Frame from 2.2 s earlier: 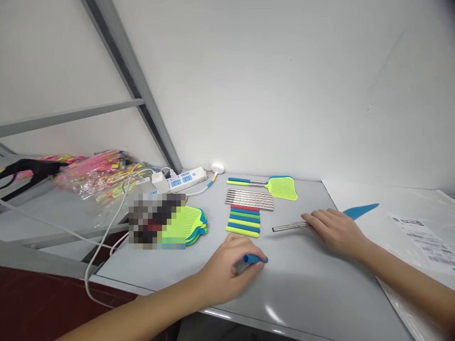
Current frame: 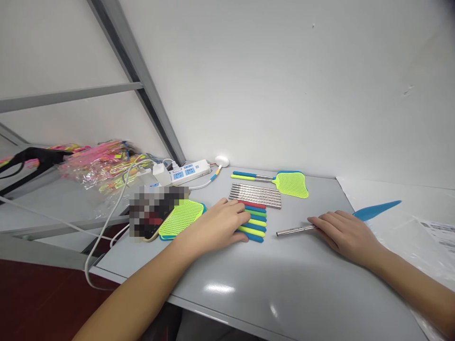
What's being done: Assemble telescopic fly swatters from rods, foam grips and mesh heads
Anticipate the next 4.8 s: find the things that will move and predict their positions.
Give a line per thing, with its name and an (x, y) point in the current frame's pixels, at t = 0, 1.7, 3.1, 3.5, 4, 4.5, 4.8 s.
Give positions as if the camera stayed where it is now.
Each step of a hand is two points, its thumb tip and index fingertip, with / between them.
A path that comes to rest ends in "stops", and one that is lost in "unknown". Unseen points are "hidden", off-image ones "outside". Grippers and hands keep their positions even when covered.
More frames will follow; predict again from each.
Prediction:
telescopic metal rod: (301, 229) (281, 222) (251, 309) (149, 328) (128, 311) (142, 322) (143, 313)
blue mesh swatter head: (375, 210) (367, 208) (320, 274) (217, 244) (194, 218) (197, 223) (202, 227)
left hand: (248, 240)/(242, 231) (260, 230)/(255, 236) outside/(272, 300) (148, 248)/(169, 245) (118, 259)/(118, 262) (132, 269)/(141, 255) (133, 263)/(137, 259)
right hand: (320, 226)/(311, 222) (359, 201)/(343, 198) (308, 311)/(302, 288) (166, 313)/(160, 239) (164, 240)/(183, 209) (180, 247)/(185, 216) (181, 260)/(188, 218)

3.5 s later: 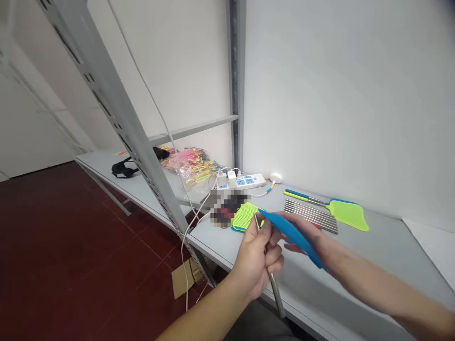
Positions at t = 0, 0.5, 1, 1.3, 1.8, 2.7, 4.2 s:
telescopic metal rod: (269, 267) (228, 263) (234, 275) (237, 268) (271, 214) (308, 195) hidden
blue mesh swatter head: (293, 237) (248, 216) (248, 221) (253, 225) (243, 219) stops
left hand: (270, 219)/(270, 224) (220, 227)/(219, 229) (225, 237)/(228, 230) (228, 233)/(230, 231) (247, 187)/(258, 200) (295, 189)/(296, 195) (349, 225)/(324, 205)
right hand: (304, 252)/(282, 215) (242, 224)/(251, 206) (247, 235)/(250, 213) (250, 245)/(253, 215) (285, 218)/(284, 225) (315, 200)/(312, 206) (346, 214)/(340, 202)

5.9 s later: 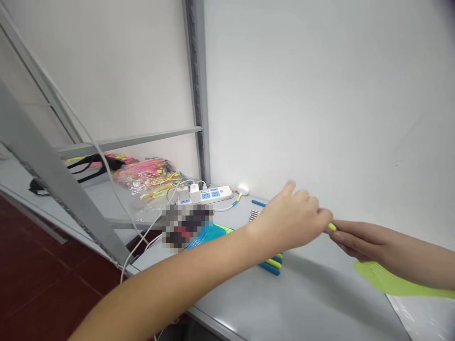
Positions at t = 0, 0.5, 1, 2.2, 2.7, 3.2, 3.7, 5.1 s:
lime green foam grip: (331, 227) (304, 291) (254, 305) (266, 270) (268, 271) (259, 263) stops
telescopic metal rod: hidden (319, 293) hidden (317, 284) (331, 296) (366, 325) outside (224, 288)
lime green mesh swatter head: hidden (409, 282) hidden (385, 278) (392, 269) (372, 323) outside (210, 241)
left hand: (315, 223)/(310, 224) (307, 308)/(290, 316) (265, 283)/(262, 311) (253, 262)/(257, 266) (265, 279)/(268, 280) (344, 280)/(333, 263) outside (176, 262)/(171, 255)

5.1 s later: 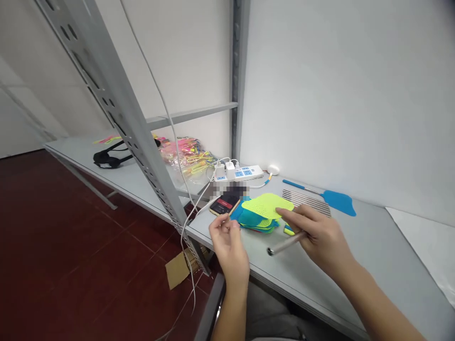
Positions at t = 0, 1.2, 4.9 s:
telescopic metal rod: (291, 242) (301, 242) hidden
lime green mesh swatter head: (269, 206) (248, 209) (248, 209)
left hand: (234, 221)/(227, 216) (286, 236)/(289, 238) unknown
right hand: (297, 221)/(277, 213) (315, 251)/(307, 242) (307, 185)/(307, 188)

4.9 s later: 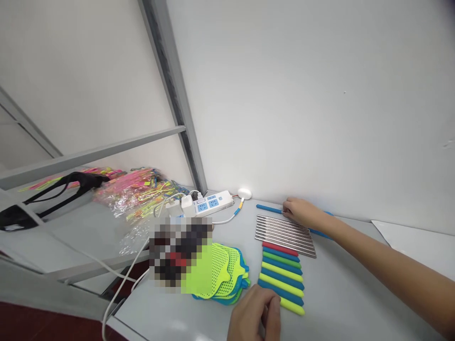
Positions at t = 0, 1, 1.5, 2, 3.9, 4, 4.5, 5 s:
blue foam grip: (269, 209) (351, 335) (251, 340) (275, 322) (286, 310) (287, 310) (280, 330) (280, 330)
telescopic metal rod: (288, 213) hidden hidden outside outside outside outside outside
blue mesh swatter head: (323, 225) hidden outside outside outside outside outside outside
right hand: (285, 212)/(286, 215) outside unknown

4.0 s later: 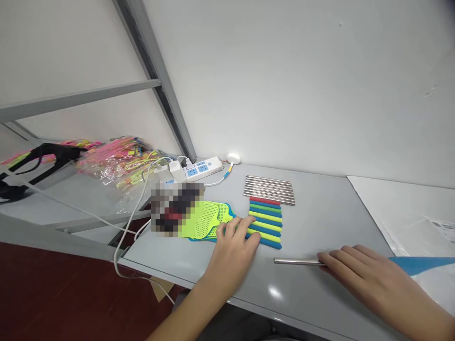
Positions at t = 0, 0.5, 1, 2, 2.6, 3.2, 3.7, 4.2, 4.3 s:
blue foam grip: (265, 242) (258, 254) stops
telescopic metal rod: (304, 261) (302, 286) (299, 315) hidden hidden (195, 309) (195, 307) (209, 273) (232, 259)
blue mesh swatter head: (421, 265) (430, 292) (384, 324) outside (217, 264) (193, 229) (193, 230) (187, 231) (187, 231)
left hand: (251, 240)/(256, 240) (311, 301)/(308, 268) (282, 322)/(275, 321) outside (220, 288)/(222, 283) (197, 257)/(200, 255) (192, 266)/(193, 255) (180, 245)/(194, 255) (203, 246)/(216, 240)
right hand: (345, 266)/(319, 259) (329, 298)/(304, 285) (379, 305)/(368, 261) outside (205, 275)/(210, 203) (186, 243)/(176, 195) (182, 240)/(176, 198) (226, 292)/(229, 294) (253, 274)/(251, 273)

